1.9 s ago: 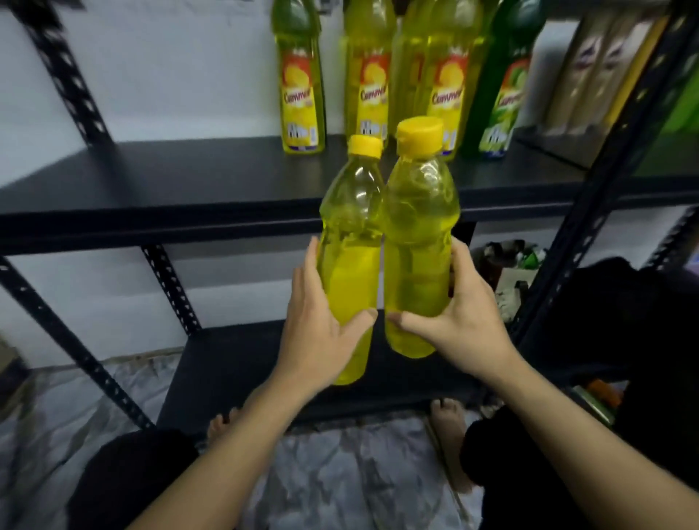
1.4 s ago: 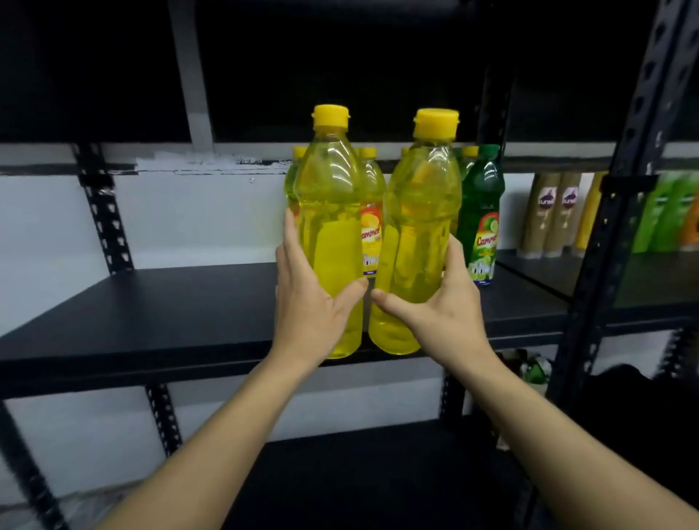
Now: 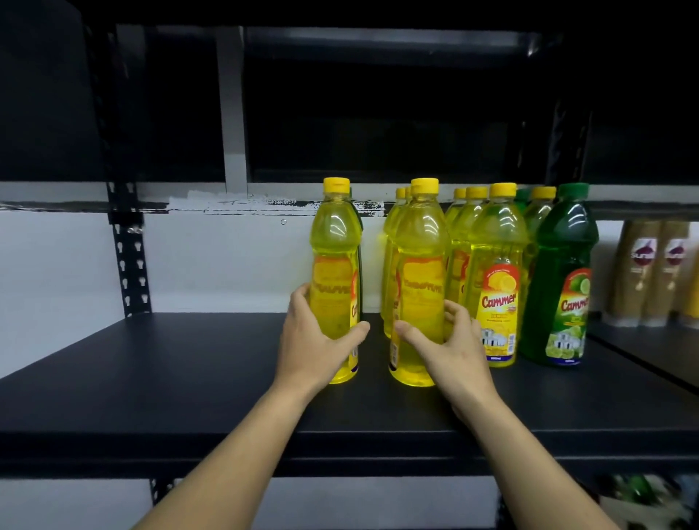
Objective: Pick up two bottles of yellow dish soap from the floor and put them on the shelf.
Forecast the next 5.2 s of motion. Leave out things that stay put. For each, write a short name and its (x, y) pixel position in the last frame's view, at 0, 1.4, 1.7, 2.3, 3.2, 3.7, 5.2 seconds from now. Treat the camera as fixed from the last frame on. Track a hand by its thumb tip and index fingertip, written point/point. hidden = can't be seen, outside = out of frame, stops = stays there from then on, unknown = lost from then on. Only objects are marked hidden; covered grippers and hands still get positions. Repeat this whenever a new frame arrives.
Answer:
left hand: (365, 323)/(316, 286) (348, 309)/(313, 289) (343, 311)/(313, 291) (344, 317)/(320, 293) (342, 318)/(321, 289) (369, 323)/(329, 293) (370, 335)/(306, 270)
right hand: (399, 321)/(441, 296) (413, 313)/(443, 301) (433, 314)/(452, 299) (409, 334)/(460, 287) (410, 332)/(453, 289) (411, 331)/(454, 286) (385, 325)/(455, 275)

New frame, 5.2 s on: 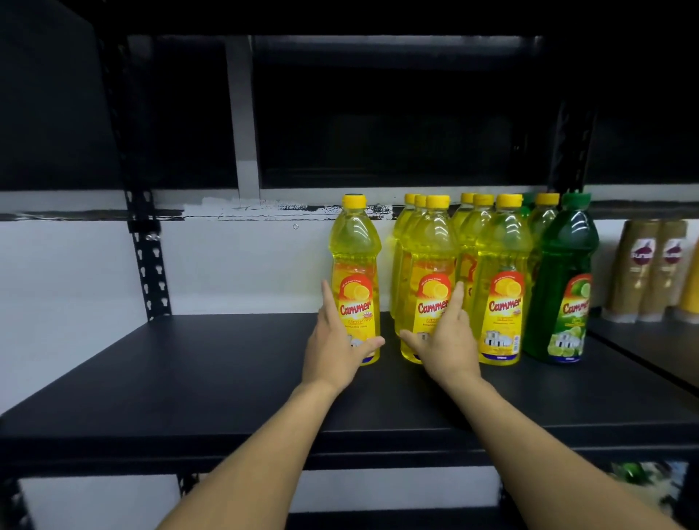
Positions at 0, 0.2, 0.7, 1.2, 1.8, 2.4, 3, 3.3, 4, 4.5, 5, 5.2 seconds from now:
yellow dish soap bottle: (355, 280) (354, 282) (303, 303) (216, 310) (165, 298) (173, 277) (181, 260) stops
yellow dish soap bottle: (430, 280) (431, 282) (402, 300) (298, 306) (246, 290) (236, 272) (232, 260) (231, 259) (241, 258) stops
left hand: (386, 339)/(325, 279) (382, 340)/(326, 285) (338, 378)/(278, 303) (255, 393)/(201, 318) (198, 373)/(160, 330) (200, 337)/(175, 309) (205, 311)/(178, 289) (204, 311)/(176, 279) (209, 306)/(156, 266) (204, 307)/(175, 283) stops
right hand: (400, 329)/(465, 282) (404, 336)/(463, 285) (370, 368)/(432, 298) (271, 385)/(335, 300) (211, 369)/(265, 311) (214, 331)/(254, 294) (211, 313)/(249, 283) (209, 311)/(249, 283) (223, 311)/(260, 278) (225, 314)/(255, 285) (233, 313)/(259, 283) (229, 314)/(261, 278)

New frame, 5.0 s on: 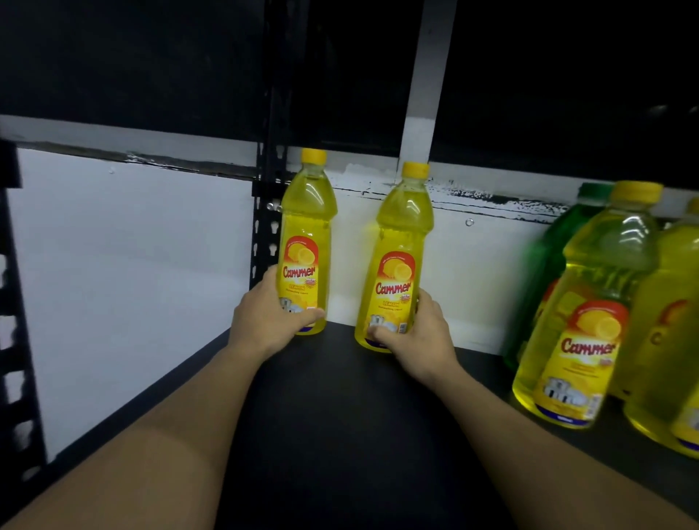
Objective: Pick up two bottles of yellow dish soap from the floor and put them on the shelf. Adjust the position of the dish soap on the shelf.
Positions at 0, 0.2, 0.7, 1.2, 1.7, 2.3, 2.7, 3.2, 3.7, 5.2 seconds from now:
yellow dish soap bottle: (590, 306) (590, 306) (590, 306) (590, 306) (583, 297) (597, 317) (553, 327) (389, 306) (275, 275) (269, 266)
yellow dish soap bottle: (675, 350) (675, 350) (675, 350) (675, 350) (697, 320) (695, 336) (655, 339) (570, 329) (479, 303) (398, 269)
left hand: (326, 311)/(292, 274) (329, 316)/(290, 275) (377, 344)/(324, 288) (602, 379)/(522, 306) (625, 379)/(542, 306) (639, 411)/(546, 324) (602, 444)/(489, 333) (425, 423)/(335, 315) (304, 376)/(242, 300) (303, 373)/(238, 311)
right hand: (367, 331)/(401, 292) (365, 332)/(405, 286) (446, 353)/(463, 313) (698, 377)/outside (666, 385)/outside (676, 423)/outside (643, 449)/(688, 409) (551, 448)/(589, 392) (441, 412)/(496, 368) (363, 348)/(411, 320)

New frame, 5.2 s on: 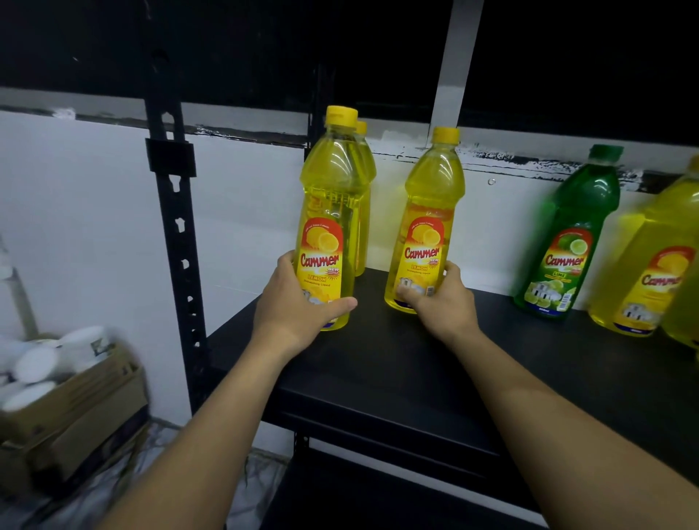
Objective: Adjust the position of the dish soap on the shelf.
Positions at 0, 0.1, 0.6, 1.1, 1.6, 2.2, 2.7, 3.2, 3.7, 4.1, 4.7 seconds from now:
yellow dish soap bottle: (331, 219) (331, 219) (328, 220) (331, 217) (333, 212) (336, 207) (338, 207) (338, 207) (354, 208) stops
left hand: (356, 295)/(305, 253) (356, 296)/(305, 253) (319, 262)/(304, 247) (329, 270)/(303, 250) (319, 309)/(281, 296) (319, 311)/(285, 290) (318, 311)/(287, 294) (319, 310)/(287, 294) (337, 323)/(328, 319) (637, 381)/(563, 340) outside/(636, 378)
right hand: (398, 283)/(436, 264) (396, 284)/(433, 265) (397, 259)/(431, 229) (312, 305)/(349, 240) (320, 287)/(356, 246) (323, 279)/(364, 238) (320, 279)/(363, 231) (325, 278)/(361, 240) (451, 344)/(442, 317) (691, 395)/(676, 355) outside

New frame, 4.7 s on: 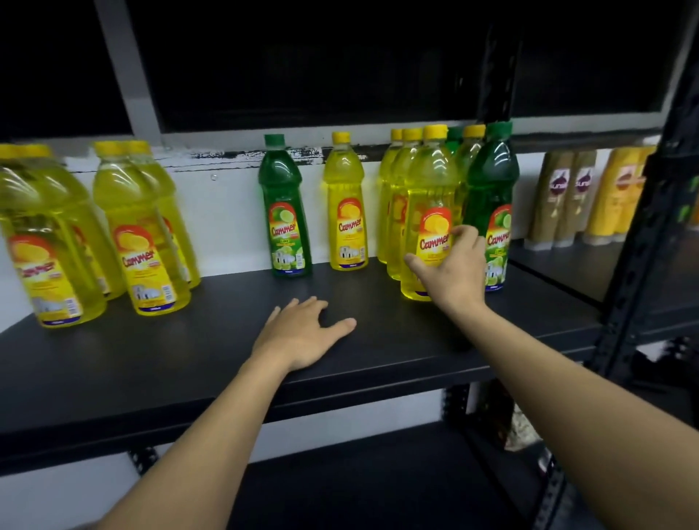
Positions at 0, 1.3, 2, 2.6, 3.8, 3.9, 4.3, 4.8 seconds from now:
yellow dish soap bottle: (431, 214) (382, 231) (333, 237) (226, 247) (2, 258) outside stops
left hand: (355, 318)/(329, 301) (363, 323)/(339, 295) (331, 304)/(304, 255) (218, 314)/(195, 268) outside outside outside outside
right hand: (408, 256)/(454, 232) (374, 292)/(400, 248) (345, 297)/(356, 262) (224, 310)/(245, 273) (15, 332)/(48, 292) (4, 331)/(39, 288) (22, 335)/(44, 286) (14, 330)/(43, 290)

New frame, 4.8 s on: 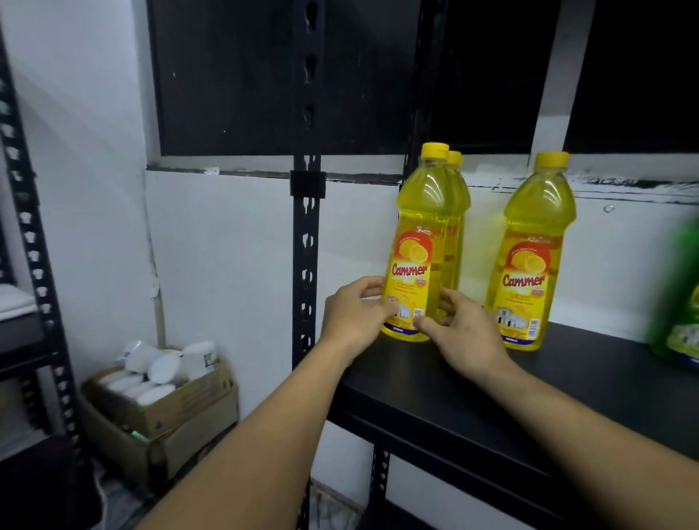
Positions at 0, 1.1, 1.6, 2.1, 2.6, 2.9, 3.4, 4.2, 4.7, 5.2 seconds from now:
yellow dish soap bottle: outside outside outside outside outside outside outside outside (578, 275) (561, 269)
left hand: (395, 300)/(389, 282) (408, 297)/(374, 259) outside outside outside outside outside outside/(674, 355) (559, 319)/(534, 311) (533, 335)/(514, 324)
right hand: (414, 313)/(433, 284) (480, 324)/(492, 311) outside outside outside outside outside outside (554, 361)/(571, 300) (563, 364)/(548, 314)

